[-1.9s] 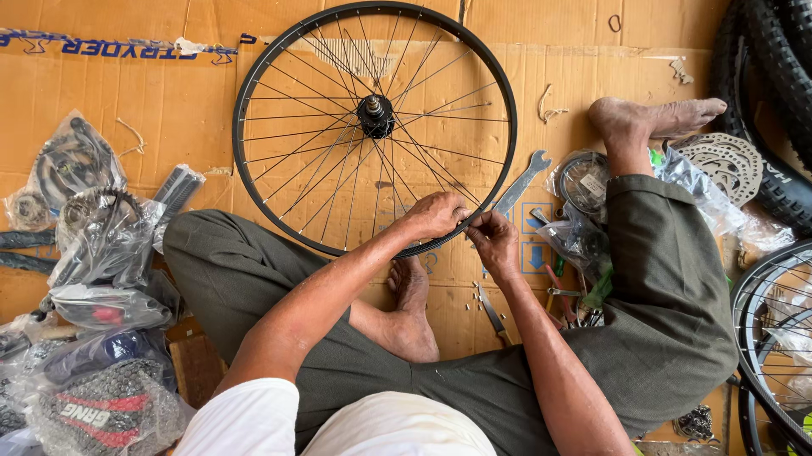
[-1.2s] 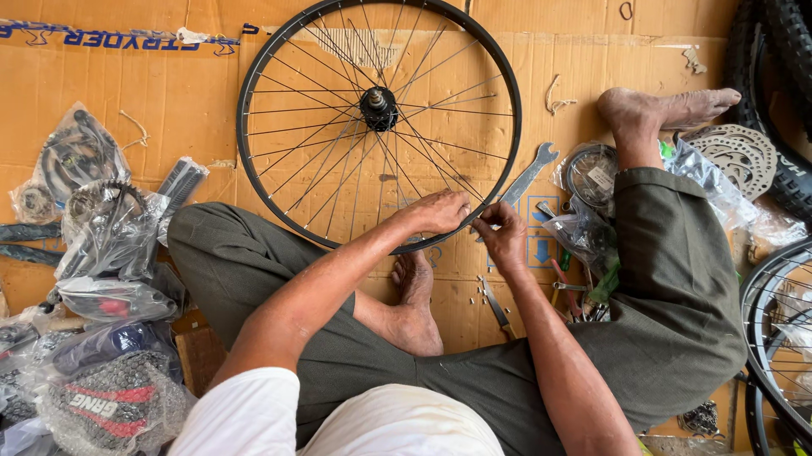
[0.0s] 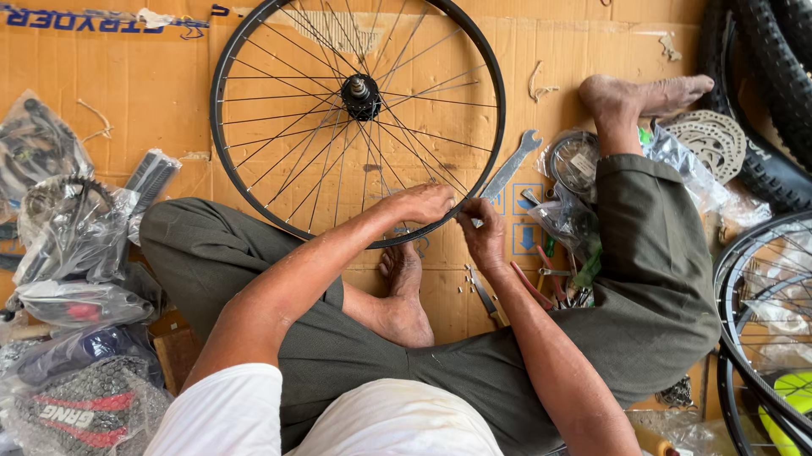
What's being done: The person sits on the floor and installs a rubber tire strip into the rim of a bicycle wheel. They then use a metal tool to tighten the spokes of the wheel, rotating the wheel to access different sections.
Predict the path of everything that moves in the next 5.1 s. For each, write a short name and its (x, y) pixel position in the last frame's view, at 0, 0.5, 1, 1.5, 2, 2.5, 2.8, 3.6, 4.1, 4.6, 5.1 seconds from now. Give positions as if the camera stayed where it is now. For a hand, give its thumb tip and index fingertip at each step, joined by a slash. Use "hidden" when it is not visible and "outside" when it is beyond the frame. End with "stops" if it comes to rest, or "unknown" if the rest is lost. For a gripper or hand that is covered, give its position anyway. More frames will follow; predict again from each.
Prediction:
left hand: (452, 202)/(443, 205) (459, 199)/(447, 201) (454, 201)/(443, 203) (445, 211)/(438, 208) (456, 181)/(449, 184) (456, 191)/(447, 192) (453, 189)/(446, 189) (452, 191)/(444, 192) (448, 194)/(441, 193) (440, 202)/(430, 204) (376, 131)/(399, 108)
right hand: (459, 214)/(466, 208) (459, 211)/(469, 206) (481, 203)/(483, 202) (472, 248)/(474, 248) (469, 208)/(472, 206) (463, 207)/(470, 209) (459, 203)/(464, 202) (457, 202)/(463, 198) (459, 205)/(464, 195) (476, 187)/(479, 182) (450, 230)/(452, 234)

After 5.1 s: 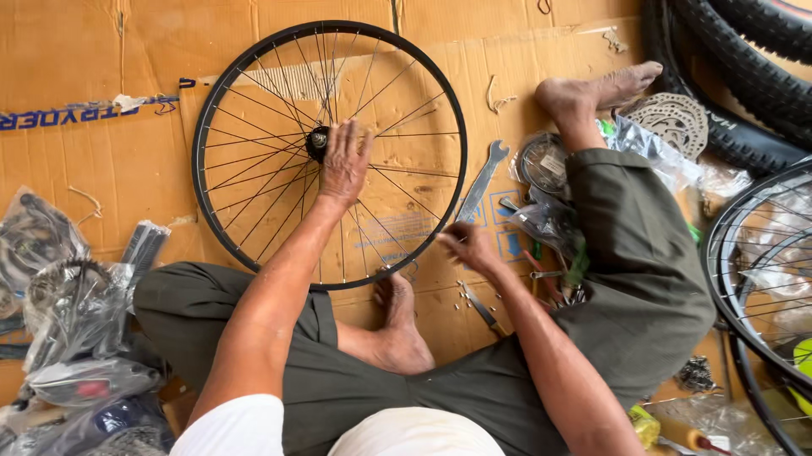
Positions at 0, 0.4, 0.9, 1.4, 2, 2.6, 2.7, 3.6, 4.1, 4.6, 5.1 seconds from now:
black spoked bicycle wheel: (329, 155) (334, 134) (343, 136) (332, 140) (333, 139) (330, 143) (333, 143) (330, 143) (338, 140) (328, 142) (334, 143)
left hand: (352, 154)/(370, 129) (394, 165)/(377, 150) (439, 215)/(431, 215) (440, 208)/(431, 210) (436, 208)/(429, 213) (436, 212)/(427, 216) (438, 212)/(428, 217) (433, 213)/(426, 216) (432, 223)/(426, 225) (422, 202)/(414, 195) (435, 210)/(431, 210)
right hand: (441, 237)/(445, 240) (469, 233)/(471, 231) (469, 255)/(473, 253) (444, 222)/(451, 221) (443, 222)/(450, 217) (441, 226)/(447, 220) (440, 225)/(447, 219) (463, 272)/(461, 269) (465, 261)/(462, 263) (465, 264)/(464, 263) (449, 224)/(450, 221)

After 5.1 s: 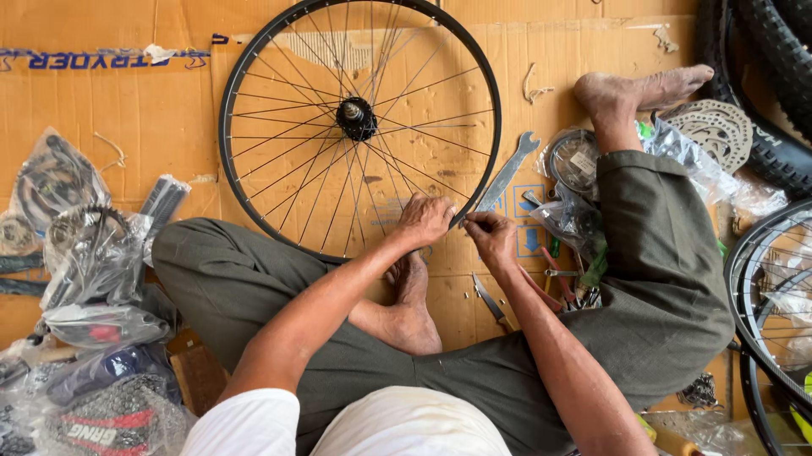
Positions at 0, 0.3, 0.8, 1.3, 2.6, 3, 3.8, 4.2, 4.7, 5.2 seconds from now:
left hand: (454, 207)/(450, 207) (454, 205)/(447, 209) (452, 205)/(448, 205) (455, 209)/(448, 207) (444, 220)/(434, 224) (403, 180)/(407, 165) (420, 165)/(418, 148) (448, 219)/(444, 212) (456, 214)/(447, 213) (453, 211)/(448, 212)
right hand: (466, 223)/(466, 220) (457, 222)/(463, 224) (456, 219)/(466, 219) (457, 224)/(463, 221) (467, 253)/(473, 248) (445, 254)/(445, 248) (450, 232)/(451, 232) (463, 226)/(468, 227) (458, 224)/(467, 224) (456, 223)/(465, 222)

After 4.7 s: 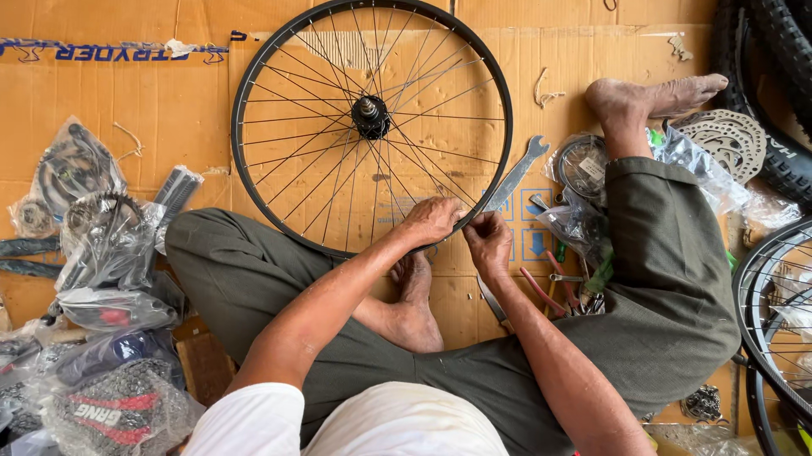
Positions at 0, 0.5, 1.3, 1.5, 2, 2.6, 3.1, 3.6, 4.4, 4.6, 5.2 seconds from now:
right hand: (463, 225)/(472, 225) (461, 223)/(471, 222) (463, 224)/(470, 220) (462, 223)/(472, 218) (464, 225)/(470, 218) (464, 227)/(469, 222) (458, 284)/(469, 283) (474, 221)/(475, 218) (470, 218)/(483, 216) (471, 228)/(483, 224) (486, 282)/(487, 276)

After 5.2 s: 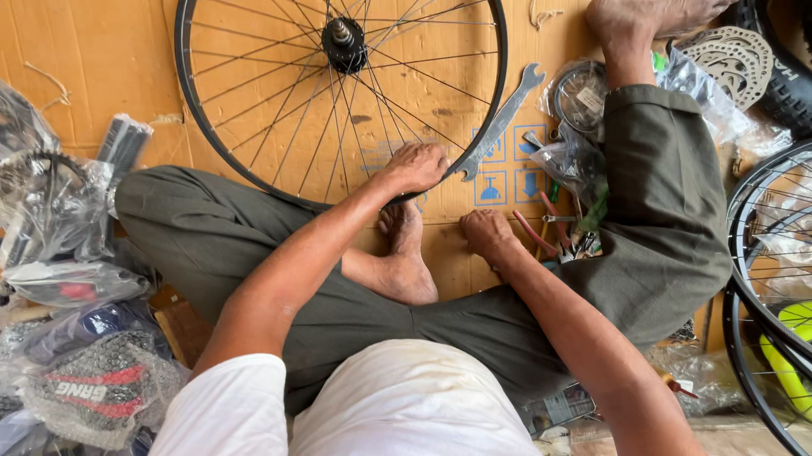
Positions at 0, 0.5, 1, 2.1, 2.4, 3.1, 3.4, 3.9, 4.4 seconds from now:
left hand: (445, 161)/(435, 164) (440, 171)/(429, 173) (370, 48)/outside (446, 158)/(440, 137) (447, 157)/(439, 135) (449, 168)/(440, 170) (449, 167)/(439, 170) (446, 169)/(437, 175) (432, 162)/(432, 143)
right hand: (472, 237)/(473, 230) (463, 235)/(459, 232) (435, 217)/(430, 207) (449, 180)/(458, 182) (447, 180)/(456, 179) (451, 182)/(461, 178) (452, 181)/(461, 177) (509, 232)/(511, 229) (488, 229)/(492, 226)

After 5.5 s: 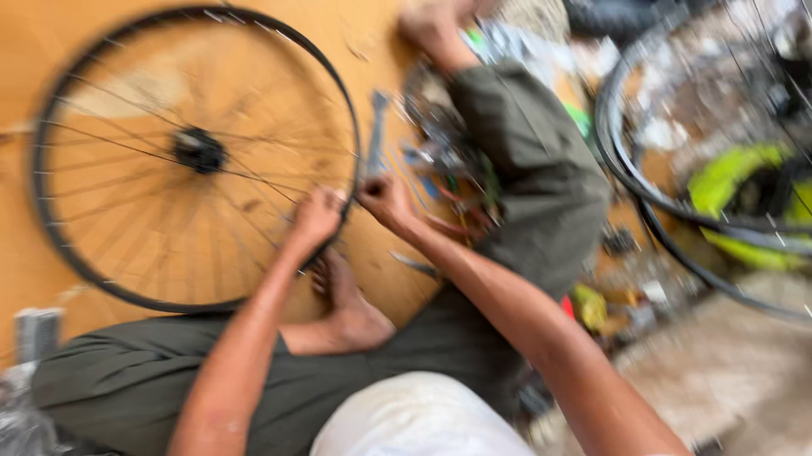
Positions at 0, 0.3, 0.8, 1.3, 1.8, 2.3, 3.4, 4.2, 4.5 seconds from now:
black spoked bicycle wheel: (195, 157) (263, 167) (266, 166) (266, 163) (265, 165) (265, 163) (243, 152) (223, 143) (257, 108)
left hand: (339, 193)/(332, 197) (382, 217)/(377, 220) (382, 211)/(379, 213) (380, 210)/(378, 213) (381, 215)/(375, 219) (381, 216)/(375, 219) (371, 197)/(369, 200) (333, 216)/(320, 203) (348, 188)/(343, 186)
right hand: (358, 194)/(366, 198) (397, 226)/(396, 222) (393, 224)/(395, 223) (386, 224)/(395, 220) (388, 227)/(393, 221) (397, 225)/(395, 209) (798, 169)/outside (594, 204)/(604, 192) (585, 181)/(589, 172)

